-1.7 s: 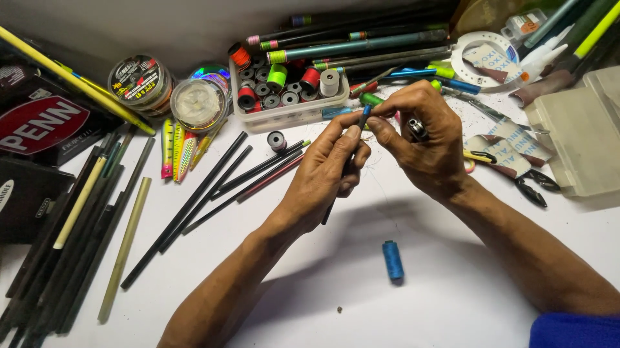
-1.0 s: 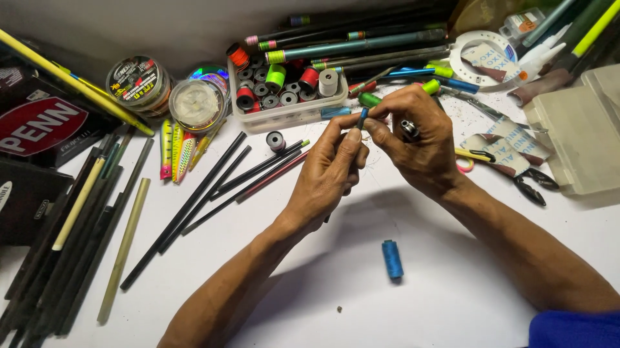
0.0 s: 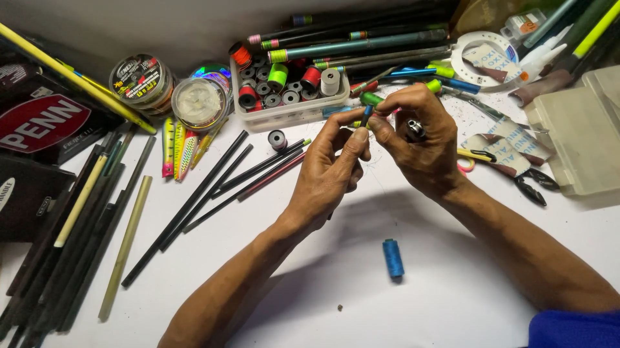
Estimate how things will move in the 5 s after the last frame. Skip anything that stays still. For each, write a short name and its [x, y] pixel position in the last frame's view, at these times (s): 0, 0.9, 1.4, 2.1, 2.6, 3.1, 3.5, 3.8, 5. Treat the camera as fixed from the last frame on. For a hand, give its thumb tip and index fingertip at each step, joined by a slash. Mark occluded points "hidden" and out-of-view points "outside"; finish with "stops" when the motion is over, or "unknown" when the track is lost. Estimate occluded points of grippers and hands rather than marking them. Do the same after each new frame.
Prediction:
black and purple lighter: [415, 130] [411, 133] [415, 133] [419, 127] [419, 126] [415, 121] [421, 111] [412, 113] [415, 175]
left hand: [360, 130]/[368, 110] [363, 133]/[364, 106] [361, 133]/[365, 104] [364, 135]/[365, 106] [366, 134]/[365, 105] [370, 135]/[367, 105] [372, 135]/[367, 106] [371, 133]/[367, 106] [352, 123]/[358, 117]
right hand: [369, 115]/[379, 105] [367, 121]/[372, 113] [370, 118]/[379, 105] [372, 115]/[380, 105] [372, 115]/[380, 106] [377, 109]/[374, 94] [386, 107]/[373, 100] [379, 114]/[368, 107] [390, 229]/[390, 207]

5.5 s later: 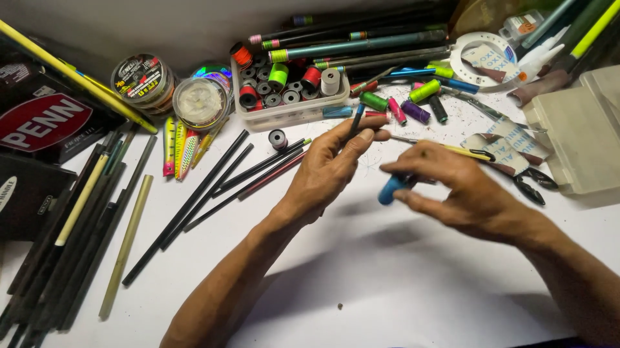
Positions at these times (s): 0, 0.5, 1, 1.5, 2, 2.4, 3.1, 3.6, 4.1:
thin black rod with blue-wrapped tip: [353, 129] [337, 150] [331, 141] [344, 143] [343, 142] [345, 144] [337, 142] [337, 124] [319, 114]
blue thread spool: [392, 189] [390, 115] [407, 115] [434, 86] [402, 117] [400, 132] [406, 122] [464, 113] [465, 115]
left hand: [370, 134]/[387, 120] [368, 136]/[370, 146] [368, 137]/[367, 146] [381, 147]/[378, 159] [378, 144]/[375, 156] [378, 146]/[372, 158] [368, 139]/[364, 151] [345, 129]/[352, 126] [329, 126]/[347, 122]
right hand: [397, 199]/[380, 169] [401, 124]/[405, 105] [411, 123]/[410, 103] [448, 74]/[443, 86] [404, 126]/[408, 110] [398, 138]/[405, 121] [421, 117]/[415, 111] [474, 110]/[472, 106] [462, 84]/[465, 69]

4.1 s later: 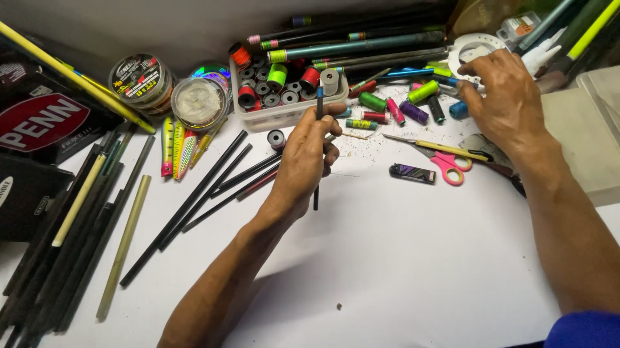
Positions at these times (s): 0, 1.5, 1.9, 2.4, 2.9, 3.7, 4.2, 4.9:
thin black rod with blue-wrapped tip: [320, 114] [345, 138] [355, 144] [353, 146] [313, 130] [308, 124] [281, 120] [325, 129]
neon yellow-green thread spool: [439, 71] [436, 79] [390, 137] [396, 138] [413, 122] [409, 124] [382, 156] [385, 167]
left hand: [329, 125]/[347, 122] [371, 143]/[380, 124] [392, 152]/[389, 151] [388, 152]/[382, 128] [333, 113]/[337, 120] [330, 109]/[334, 114] [317, 100]/[319, 87] [348, 135]/[359, 125]
right hand: [461, 85]/[465, 70] [451, 84]/[443, 75] [407, 139]/[396, 130] [409, 142]/[401, 130] [428, 124]/[420, 109] [425, 132]/[420, 110] [395, 162]/[389, 154] [383, 127]/[384, 129]

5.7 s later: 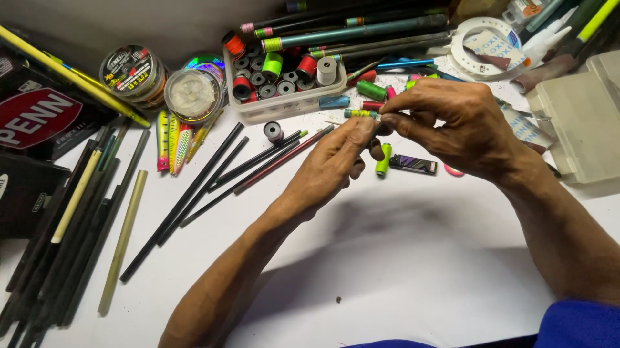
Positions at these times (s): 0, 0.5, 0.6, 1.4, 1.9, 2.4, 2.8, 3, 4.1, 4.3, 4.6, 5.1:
thin black rod with blue-wrapped tip: [373, 131] [371, 127] [371, 127] [362, 130] [339, 160] [356, 155] [377, 129] [376, 128] [370, 130] [380, 138] [350, 157] [366, 124]
left hand: [369, 121]/[392, 134] [367, 128]/[372, 143] [366, 129]/[372, 143] [369, 135]/[369, 157] [357, 121]/[377, 124] [365, 115]/[385, 148] [373, 132]/[388, 139] [372, 130]/[388, 136] [361, 130]/[376, 157] [377, 135]/[383, 168] [372, 145]/[364, 163] [360, 125]/[370, 146]
right hand: [387, 121]/[386, 114] [388, 121]/[383, 106] [388, 125]/[378, 103] [393, 125]/[393, 113] [385, 164]/[376, 150] [389, 127]/[385, 117] [390, 129]/[381, 121] [392, 124]/[384, 113] [387, 143]/[379, 133] [386, 131]/[379, 125] [381, 134]/[379, 127] [385, 145]/[381, 138]

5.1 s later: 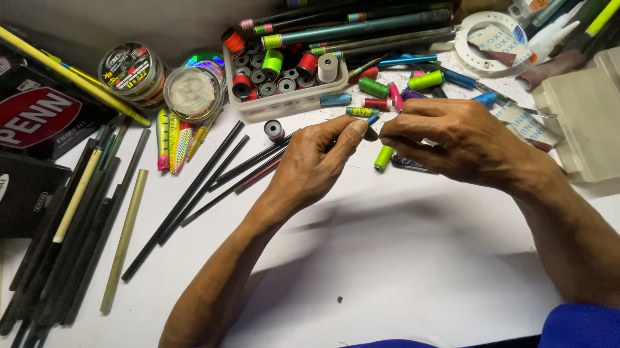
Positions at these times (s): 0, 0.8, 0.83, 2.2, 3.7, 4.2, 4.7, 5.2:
left hand: [362, 124]/[372, 145] [356, 115]/[368, 143] [356, 116]/[367, 143] [363, 128]/[367, 148] [367, 125]/[370, 130] [362, 114]/[365, 132] [364, 124]/[363, 138] [367, 125]/[359, 133]
right hand: [388, 144]/[384, 137] [391, 158]/[385, 150] [392, 159]/[384, 150] [390, 149]/[388, 139] [390, 135]/[390, 131] [391, 130]/[388, 125] [390, 131]/[386, 123] [391, 131]/[389, 128]

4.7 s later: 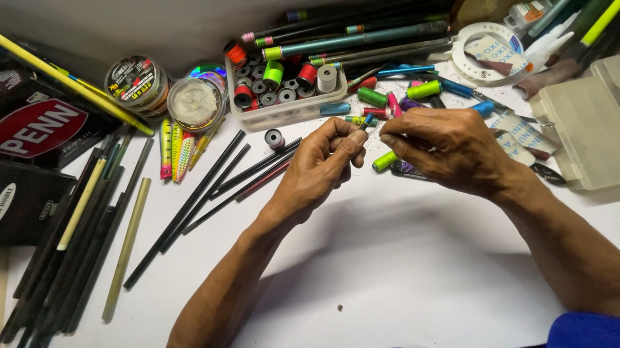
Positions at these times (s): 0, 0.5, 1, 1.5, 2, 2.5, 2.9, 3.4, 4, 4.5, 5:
right hand: [387, 141]/[384, 133] [388, 141]/[386, 138] [390, 134]/[388, 126] [390, 128]/[390, 123] [388, 134]/[386, 127] stops

